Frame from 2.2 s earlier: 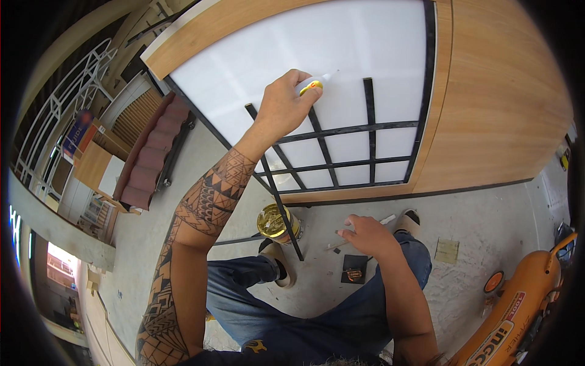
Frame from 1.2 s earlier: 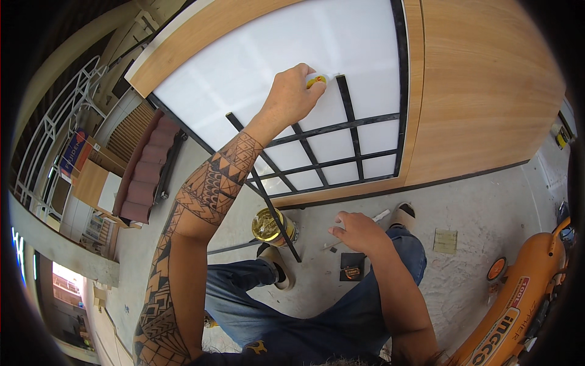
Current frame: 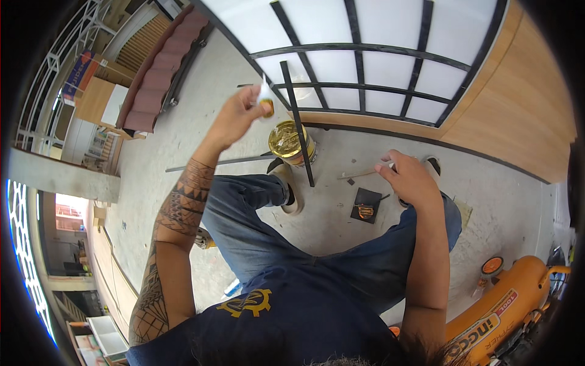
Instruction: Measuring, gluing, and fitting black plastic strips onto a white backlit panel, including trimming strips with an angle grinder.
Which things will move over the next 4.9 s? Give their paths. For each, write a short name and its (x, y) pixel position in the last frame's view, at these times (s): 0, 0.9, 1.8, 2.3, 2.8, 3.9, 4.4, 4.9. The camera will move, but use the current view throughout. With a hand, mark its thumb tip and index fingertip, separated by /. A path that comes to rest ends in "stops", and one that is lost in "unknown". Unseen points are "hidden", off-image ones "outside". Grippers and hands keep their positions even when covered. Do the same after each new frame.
small white glue bottle with yellow label: (265, 99) (284, 140) (280, 138) (280, 138) (280, 138) (280, 138) (280, 138) hidden
long black plastic strip: (298, 124) (298, 124) (306, 146) (299, 147) (378, 138) (390, 143) (388, 142) (387, 149)
blue caulking gun with sealant tube: hidden hidden hidden hidden (183, 276) (213, 286) (88, 227) (265, 145)
left hand: (270, 104)/(270, 95) (293, 147)/(282, 146) (318, 178)/(330, 181) (308, 197)/(313, 207) (222, 247)/(228, 243) (219, 279)/(219, 282) (115, 265)/(107, 249) (202, 221)/(216, 198)
right hand: (378, 167)/(388, 161) (368, 164)/(379, 159) (357, 161)/(361, 150) (298, 187)/(293, 165) (387, 141)/(391, 122) (417, 145)/(421, 124) (387, 150)/(387, 132) (377, 160)/(375, 143)

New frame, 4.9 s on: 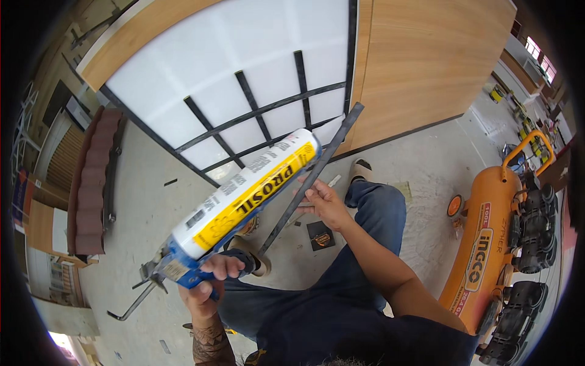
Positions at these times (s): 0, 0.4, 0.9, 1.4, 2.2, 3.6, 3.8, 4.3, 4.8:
long black plastic strip: (311, 178) (309, 178) (308, 178) (307, 179) (308, 180) (313, 178) (317, 176) (321, 175) (325, 171)
blue caulking gun with sealant tube: (229, 209) (250, 189) (249, 188) (247, 188) (241, 189) (240, 212) (236, 214) (232, 227) (232, 229)
left hand: (206, 288)/(207, 266) (220, 265)/(224, 246) (222, 262)/(225, 244) (219, 261)/(223, 243) (215, 264)/(219, 245) (214, 276)/(218, 261) (211, 279)/(215, 264) (207, 287)/(211, 272) (207, 287)/(211, 273)
right hand: (308, 190)/(300, 180) (305, 194)/(295, 183) (303, 194)/(295, 183) (303, 194)/(295, 184) (304, 194)/(296, 183) (310, 189)/(301, 178) (313, 186)/(305, 173) (322, 178)/(316, 162) (324, 178)/(317, 161)

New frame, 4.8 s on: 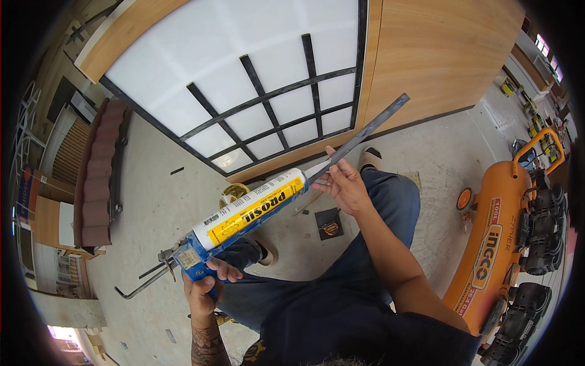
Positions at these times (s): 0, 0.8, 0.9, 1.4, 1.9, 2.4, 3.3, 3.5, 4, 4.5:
long black plastic strip: (334, 159) (344, 153) (351, 149) (360, 147) (360, 147) (358, 147) (359, 148) (355, 149) stops
blue caulking gun with sealant tube: (236, 220) (229, 222) (220, 225) (220, 230) (223, 228) (197, 241) (192, 240) (180, 245) (182, 248) (150, 259)
left hand: (210, 280)/(215, 265) (204, 285)/(209, 270) (197, 289)/(202, 274) (197, 290)/(201, 275) (201, 288)/(205, 273) (181, 301)/(185, 286) (181, 298)/(183, 284) (172, 303)/(173, 289) (176, 300)/(177, 287) (155, 309)/(162, 286)
right hand: (332, 166)/(326, 149) (345, 159)/(339, 141) (353, 154)/(347, 137) (364, 151)/(359, 134) (363, 151)/(357, 136) (370, 148)/(364, 133) (374, 149)/(368, 133) (377, 148)/(373, 132) (378, 148)/(374, 132) (387, 146)/(383, 129)

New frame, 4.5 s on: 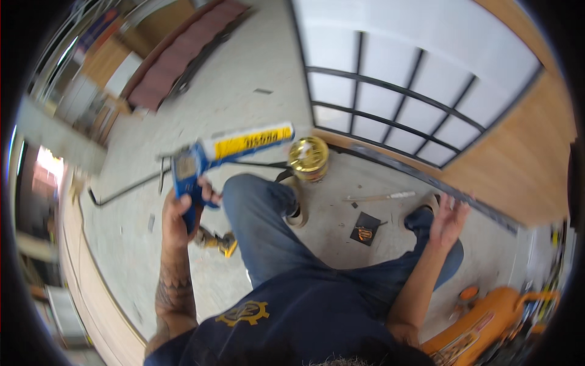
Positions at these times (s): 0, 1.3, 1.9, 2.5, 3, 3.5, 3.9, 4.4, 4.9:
long black plastic strip: (439, 185) (459, 158) (452, 124) (445, 90) (421, 48) (415, 46) stops
blue caulking gun with sealant tube: (224, 149) (225, 283) (232, 281) hidden hidden hidden hidden hidden hidden
left hand: (178, 201)/(201, 182) (250, 276)/(239, 285) (225, 188)/(224, 187) (320, 62)/(317, 57) (279, 20)/(280, 20) (286, 20)/(286, 21) (293, 22)/(290, 24) (295, 24)/(294, 25) (298, 26)/(295, 25)
right hand: (465, 205)/(469, 190) (491, 180)/(490, 171) (494, 152)/(492, 139) (487, 115)/(482, 109) (492, 88)/(477, 88) (496, 84)/(486, 87) stops

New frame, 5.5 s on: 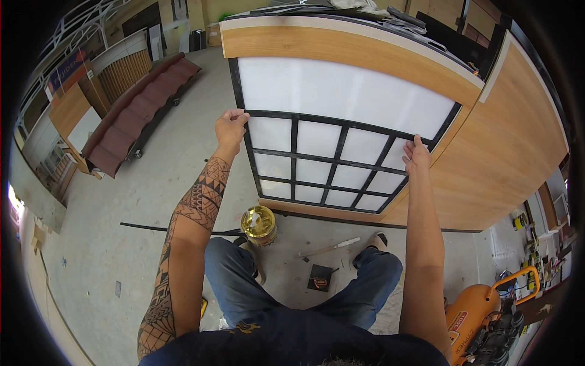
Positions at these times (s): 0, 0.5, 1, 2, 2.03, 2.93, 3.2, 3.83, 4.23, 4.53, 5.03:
left hand: (247, 114)/(244, 113) (246, 114)/(243, 115) (246, 113)/(240, 115) (318, 122)/(310, 124) (318, 122)/(310, 124) (320, 119)/(312, 122) (323, 118)/(314, 122) (321, 117)/(312, 121) (309, 157)/(302, 162) (290, 174)/(286, 178) (264, 199)/(263, 200)
right hand: (416, 134)/(411, 139) (414, 134)/(410, 140) (409, 132)/(405, 140) (369, 130)/(369, 138) (369, 130)/(368, 138) (372, 127)/(367, 138) (397, 136)/(396, 145) (401, 135)/(401, 145) (403, 168)/(400, 177) (384, 190)/(383, 198) (359, 220)/(360, 225)

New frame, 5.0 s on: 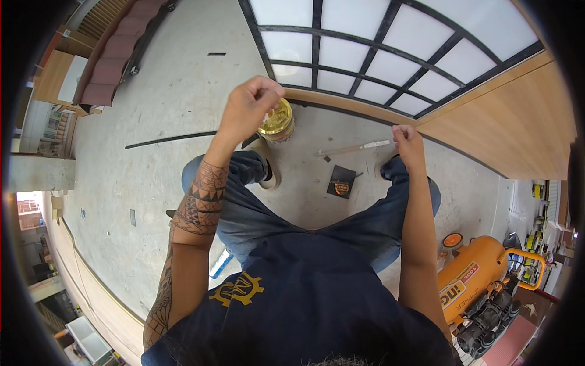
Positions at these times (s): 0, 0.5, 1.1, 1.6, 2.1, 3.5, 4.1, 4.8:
small white glue bottle with yellow label: (269, 115) (269, 115) (269, 115) (269, 115) (263, 115) outside outside outside
left hand: (274, 92)/(273, 94) (174, 215)/(179, 226) (260, 249)/(257, 250) (235, 174)/(235, 174) (272, 124)/(263, 113) outside outside outside
right hand: (395, 126)/(394, 131) (384, 158)/(388, 160) (389, 165)/(393, 165) (368, 167)/(374, 164) (361, 168)/(367, 164) (347, 161)/(352, 150) stops

